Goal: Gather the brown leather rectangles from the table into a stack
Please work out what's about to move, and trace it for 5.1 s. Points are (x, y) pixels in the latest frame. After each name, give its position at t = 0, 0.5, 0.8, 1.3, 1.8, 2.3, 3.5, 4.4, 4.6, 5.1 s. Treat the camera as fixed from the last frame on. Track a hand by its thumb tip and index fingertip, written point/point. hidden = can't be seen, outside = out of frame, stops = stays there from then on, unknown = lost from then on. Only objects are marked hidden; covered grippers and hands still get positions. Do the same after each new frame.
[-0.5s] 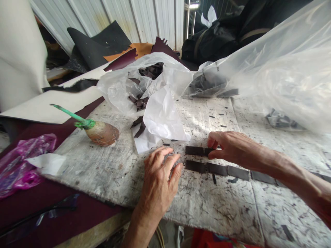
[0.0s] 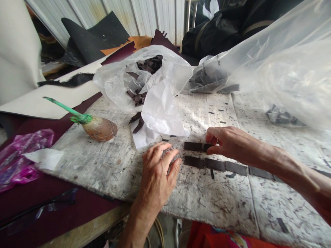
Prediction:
brown leather rectangle: (207, 147) (207, 147) (207, 148) (243, 150) (229, 182) (243, 201) (223, 185) (220, 184) (220, 184) (222, 183)
brown leather rectangle: (234, 153) (234, 153) (234, 153) (234, 153) (234, 153) (234, 153) (234, 153) (231, 153) (232, 160) (238, 153)
left hand: (178, 159)/(180, 152) (179, 160)/(179, 153) (181, 160)/(179, 151) (182, 160)/(179, 152) (247, 199)/(234, 192) (249, 205)/(236, 191) (229, 183)/(227, 180) (219, 180)/(223, 180) (220, 181)/(223, 179) (224, 181)/(225, 175)
right hand: (211, 148)/(210, 146) (209, 151)/(204, 143) (209, 148)/(208, 150) (245, 146)/(247, 146) (246, 197)/(231, 177) (277, 229)/(254, 213) (242, 155)/(234, 150) (236, 156)/(238, 155) (239, 164)/(241, 165) (240, 153)/(246, 154)

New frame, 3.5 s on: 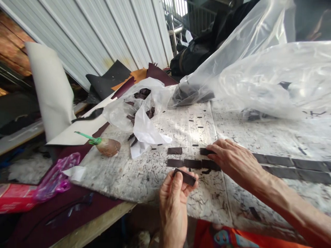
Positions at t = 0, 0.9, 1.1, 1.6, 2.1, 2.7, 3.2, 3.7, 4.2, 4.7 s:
brown leather rectangle: (185, 177) (187, 177) (187, 178) (189, 178) (183, 182) (175, 189) (168, 187) hidden hidden hidden
brown leather rectangle: (207, 152) (205, 153) (205, 159) (207, 152) (191, 177) (182, 179) (178, 182) (177, 183) (175, 180) (155, 187)
left hand: (183, 173)/(185, 172) (181, 173)/(186, 173) (182, 174)/(187, 173) (184, 173)/(188, 170) (185, 177)/(189, 173) (167, 176)/(181, 178) (177, 177)/(177, 182) unknown
right hand: (211, 153)/(208, 150) (209, 155)/(211, 154) (211, 162)/(212, 162) (208, 151)/(214, 152) (192, 182)/(195, 170) (188, 182)/(190, 181) (179, 186)/(184, 183) (182, 182)/(183, 186) (176, 190)/(180, 181) (181, 155)/(179, 151)

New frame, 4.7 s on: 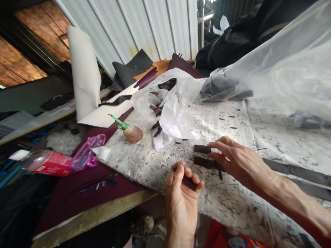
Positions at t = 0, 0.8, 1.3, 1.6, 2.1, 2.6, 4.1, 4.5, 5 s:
brown leather rectangle: (188, 182) (185, 185) (186, 182) (187, 175) hidden hidden hidden hidden hidden
brown leather rectangle: (202, 149) (201, 149) (198, 161) (196, 172) (189, 179) (181, 178) (198, 192) hidden hidden
brown leather rectangle: (203, 162) (203, 162) (203, 162) (203, 162) (203, 162) (203, 162) (207, 180) (212, 191) (203, 189)
left hand: (181, 166)/(182, 167) (182, 167)/(184, 168) (183, 165)/(184, 166) (176, 165)/(184, 161) (179, 167)/(181, 163) (177, 166)/(175, 161) (185, 174)/(186, 169) (207, 180)/(204, 177) (195, 175)/(192, 175)
right hand: (213, 153)/(209, 149) (202, 150)/(204, 148) (199, 161)/(207, 160) (197, 176)/(199, 173) (210, 167)/(205, 169) (209, 166)/(207, 161) (212, 189)/(220, 198) (218, 191)/(223, 208) (233, 167)/(227, 162)

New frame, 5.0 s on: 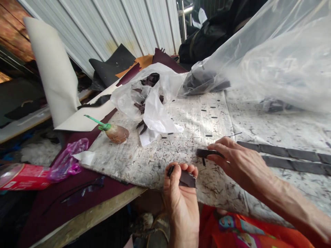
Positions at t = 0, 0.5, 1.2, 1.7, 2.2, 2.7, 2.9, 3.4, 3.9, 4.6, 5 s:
brown leather rectangle: (185, 178) (185, 178) (195, 185) (211, 199) hidden hidden hidden hidden hidden hidden (243, 224)
brown leather rectangle: (205, 153) (203, 155) (208, 172) (213, 171) (218, 170) (223, 174) (226, 177) (234, 177) (231, 181) (238, 185) (248, 193)
left hand: (177, 166)/(176, 166) (179, 166)/(177, 166) (194, 166)/(193, 170) (197, 169)/(199, 170) (212, 169)/(210, 178) (217, 175)/(211, 178) (220, 175)/(215, 182) (224, 175)/(222, 184) (221, 177)/(222, 184) (231, 185)/(228, 194) (228, 201)/(228, 187)
right hand: (213, 154)/(209, 150) (209, 155)/(210, 154) (206, 170)/(211, 169) (218, 176)/(222, 184) (222, 178)/(223, 181) (227, 189)/(232, 189) (227, 190)/(231, 190) (232, 185)/(228, 186) (237, 180)/(232, 193) (247, 182)/(238, 193) (259, 197)/(245, 193)

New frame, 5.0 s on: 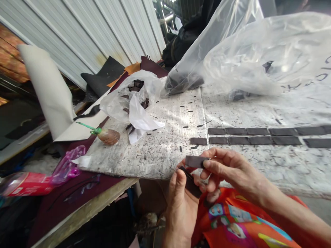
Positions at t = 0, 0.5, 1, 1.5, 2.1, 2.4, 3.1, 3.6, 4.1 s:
brown leather rectangle: (191, 183) (198, 194) (197, 177) hidden hidden hidden hidden hidden hidden
brown leather rectangle: (197, 162) (214, 185) (220, 170) (192, 159) (190, 165) (190, 170) (190, 168) (192, 168) hidden
brown leather rectangle: (199, 141) (199, 141) (199, 141) (199, 141) (199, 141) (199, 141) (198, 142) (208, 129) (206, 159)
left hand: (180, 169)/(189, 162) (192, 176)/(192, 172) (188, 162)/(191, 158) (189, 158)/(193, 153) (183, 154)/(186, 151) (184, 157)/(185, 152) (185, 156)/(186, 151) (186, 155)/(188, 151) (195, 146)/(202, 144)
right hand: (200, 162)/(200, 164) (203, 164)/(206, 172) (204, 154)/(203, 153) (194, 145)/(194, 150) (196, 166)/(192, 161) (201, 141)/(197, 138) (202, 141)/(203, 137) (204, 132)/(205, 133) (206, 149)/(199, 146)

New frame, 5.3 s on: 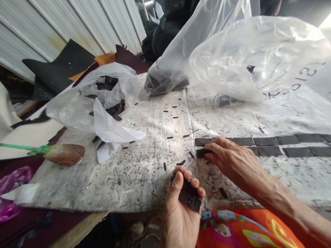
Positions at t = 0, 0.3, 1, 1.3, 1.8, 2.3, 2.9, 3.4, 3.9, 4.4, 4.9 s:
brown leather rectangle: (203, 153) (203, 154) (207, 178) (210, 181) (210, 178) (212, 179) (204, 189) (201, 190) (202, 190) (202, 187) hidden
brown leather rectangle: (204, 142) (204, 142) (204, 142) (204, 142) (204, 142) (204, 142) (204, 142) (204, 142) (200, 143) (213, 149) (216, 182)
left hand: (181, 172)/(180, 171) (184, 171)/(181, 172) (199, 176)/(197, 174) (198, 173)/(195, 177) (201, 173)/(200, 181) (200, 172)/(199, 181) (187, 169)/(191, 163) (194, 170)/(192, 164) (194, 170)/(193, 165) (197, 169)/(195, 164) (205, 175)/(203, 179)
right hand: (209, 154)/(205, 152) (208, 152)/(209, 152) (209, 180)/(213, 173) (216, 164)/(217, 173) (213, 180)/(214, 184) (215, 185)/(209, 183) (213, 172)/(204, 171) (204, 145)/(201, 141) (203, 141)/(205, 142) (213, 147)/(219, 149) (217, 168)/(218, 175)

